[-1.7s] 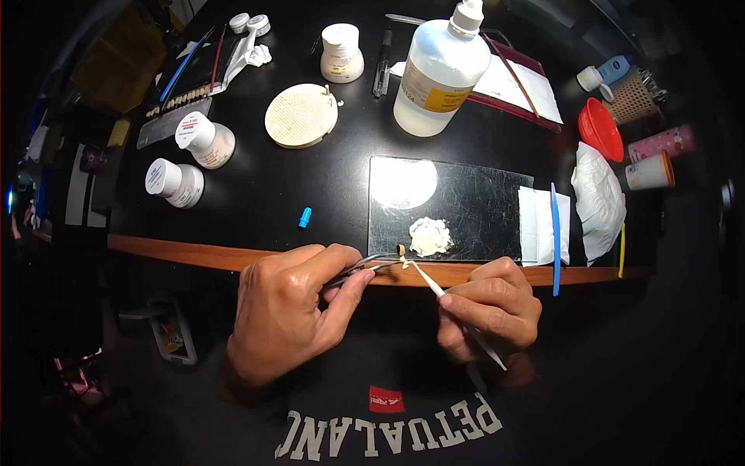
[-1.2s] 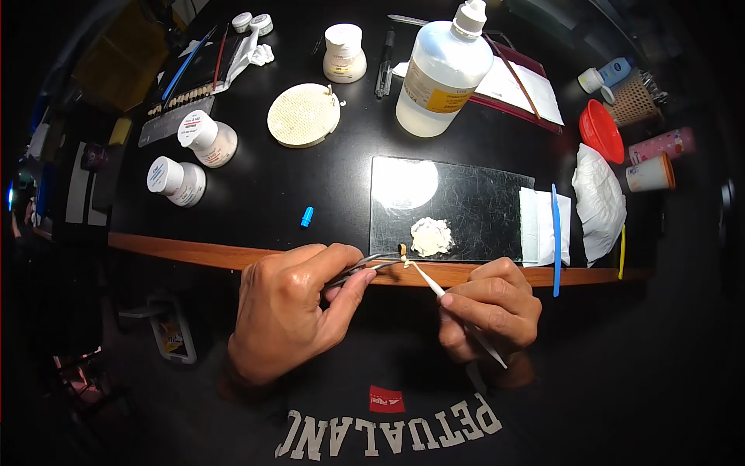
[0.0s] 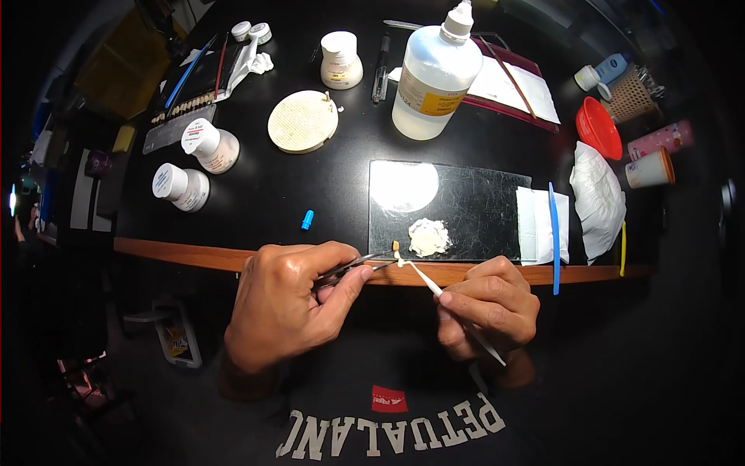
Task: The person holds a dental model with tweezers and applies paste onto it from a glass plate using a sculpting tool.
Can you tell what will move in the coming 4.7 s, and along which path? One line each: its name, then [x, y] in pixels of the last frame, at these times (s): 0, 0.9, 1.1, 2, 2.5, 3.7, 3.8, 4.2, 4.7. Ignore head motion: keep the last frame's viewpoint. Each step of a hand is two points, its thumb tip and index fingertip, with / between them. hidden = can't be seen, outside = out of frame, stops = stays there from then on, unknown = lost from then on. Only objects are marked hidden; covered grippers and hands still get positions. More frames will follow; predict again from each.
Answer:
white sculpting tool: [456, 310] [450, 315] [455, 310] [461, 308] [476, 300] [448, 304] stops
left hand: [363, 270]/[356, 264] [361, 271]/[354, 269] [362, 271]/[355, 267] [365, 272]/[356, 260] [367, 279]/[367, 248] unknown
right hand: [440, 302]/[441, 298] [437, 309]/[434, 304] [439, 304]/[438, 298] [448, 298]/[452, 292] [461, 281]/[459, 272] [430, 294]/[433, 284] stops

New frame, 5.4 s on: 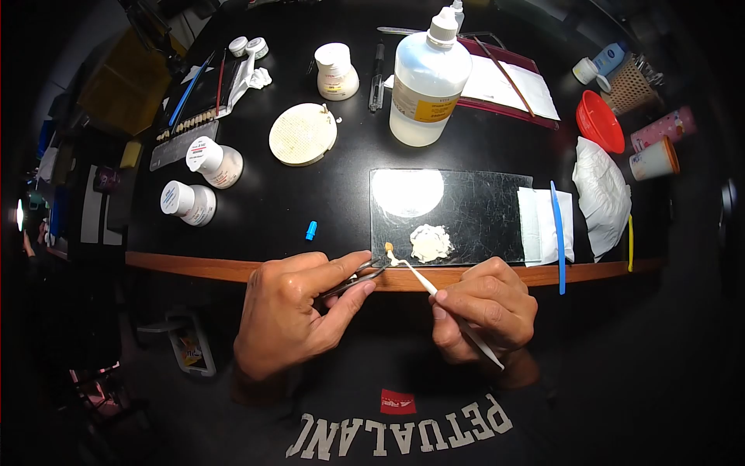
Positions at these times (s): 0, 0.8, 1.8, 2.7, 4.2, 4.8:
metal tweezers: [350, 282] hidden [348, 286] [351, 287] [328, 288] [330, 287]
small dental bridge model: [391, 254] hidden [395, 264] [397, 268] [357, 257] [359, 259]
white sculpting tool: [453, 313] [447, 312] [452, 319] [450, 324] [418, 321] [420, 317]
right hand: [435, 302]/[438, 293] [430, 305]/[428, 297] [436, 314]/[437, 308] [430, 321]/[430, 316] [388, 328]/[402, 310] [395, 311]/[405, 303]

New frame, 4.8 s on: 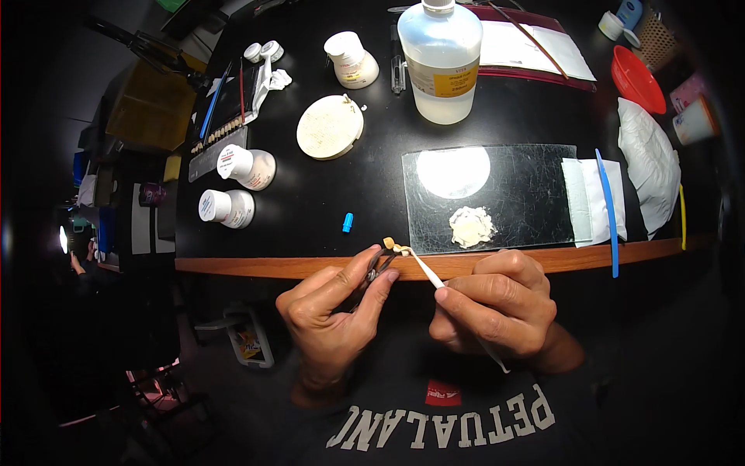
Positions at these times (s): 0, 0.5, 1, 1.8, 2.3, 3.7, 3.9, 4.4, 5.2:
metal tweezers: [369, 278] [370, 279] [370, 280] [379, 293] stops
small dental bridge model: [397, 248] [398, 249] [404, 248] [396, 275] [399, 276] [402, 275] stops
white sculpting tool: [459, 309] [471, 303] [520, 296] [519, 293] [489, 316] [480, 321] [480, 320] [470, 326] [474, 319]
left hand: [386, 273]/[374, 241] [386, 275]/[374, 243] [389, 275]/[380, 242] [398, 291]/[384, 262] stops
right hand: [433, 302]/[441, 294] [452, 287]/[452, 278] [499, 277]/[500, 266] [504, 270]/[499, 260] [470, 305]/[470, 301] [460, 313]/[455, 307] [460, 315]/[455, 309] [450, 324]/[446, 316] [457, 313]/[451, 306]

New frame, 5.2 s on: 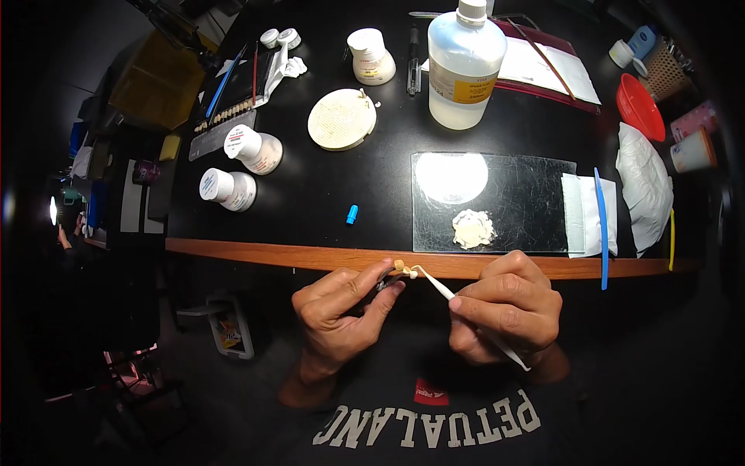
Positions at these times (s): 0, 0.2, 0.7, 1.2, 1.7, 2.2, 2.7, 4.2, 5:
small dental bridge model: [405, 270] [405, 270] [405, 269] [406, 263] [423, 266] [422, 274] stops
white sculpting tool: [473, 317] [473, 317] [471, 317] [482, 314] [511, 299] [495, 303] [489, 306] stops
left hand: [396, 285]/[389, 254] [396, 286]/[389, 254] [393, 288]/[386, 257] [393, 287]/[388, 256] [383, 292]/[391, 262] [370, 296]/[380, 266] stops
right hand: [455, 310]/[452, 302] [455, 308]/[453, 300] [455, 308]/[453, 299] [463, 303]/[461, 297] [500, 300]/[493, 291] [485, 309]/[470, 300] [482, 308]/[463, 298] [478, 307]/[463, 298] [476, 304]/[461, 292]

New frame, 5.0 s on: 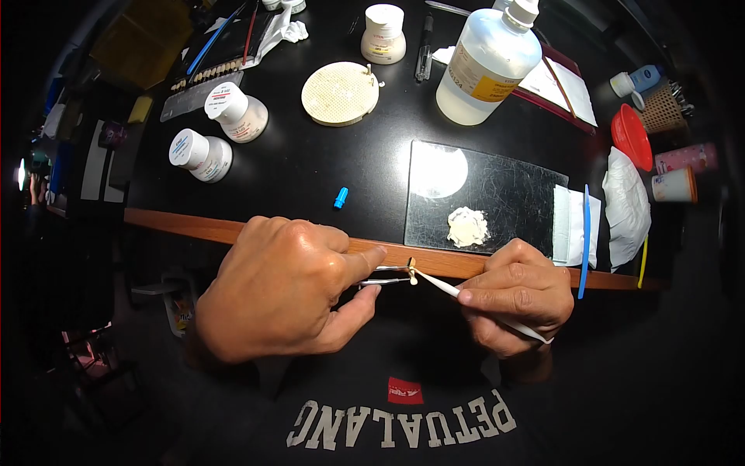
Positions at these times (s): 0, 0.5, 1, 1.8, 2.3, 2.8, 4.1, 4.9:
white sculpting tool: [482, 306] [482, 302] [511, 293] [513, 292] [480, 306] [476, 304] [514, 293] [496, 302]
right hand: [469, 305]/[460, 293] [470, 303]/[461, 292] [490, 284]/[489, 271] [497, 277]/[494, 268] [464, 300]/[461, 290] [460, 299]/[453, 291] [497, 275]/[496, 263] [479, 291]/[480, 280]

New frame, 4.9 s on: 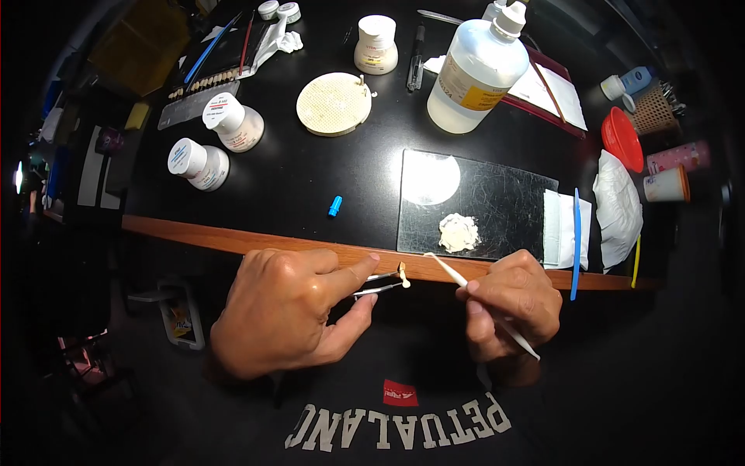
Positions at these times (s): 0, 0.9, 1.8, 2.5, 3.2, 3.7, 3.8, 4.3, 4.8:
white sculpting tool: [487, 304] [464, 310] hidden [462, 312] [464, 315] [464, 313] [464, 311] [461, 311] [499, 293]
left hand: [366, 304]/[372, 263] [359, 301]/[374, 260] [359, 299]/[373, 262] [359, 301]/[374, 260] [359, 300]/[377, 260] [357, 301]/[374, 259] [355, 301]/[372, 259] [355, 302]/[373, 259] [381, 297]/[390, 258]
right hand: [470, 294]/[470, 284] [447, 301]/[444, 293] unknown

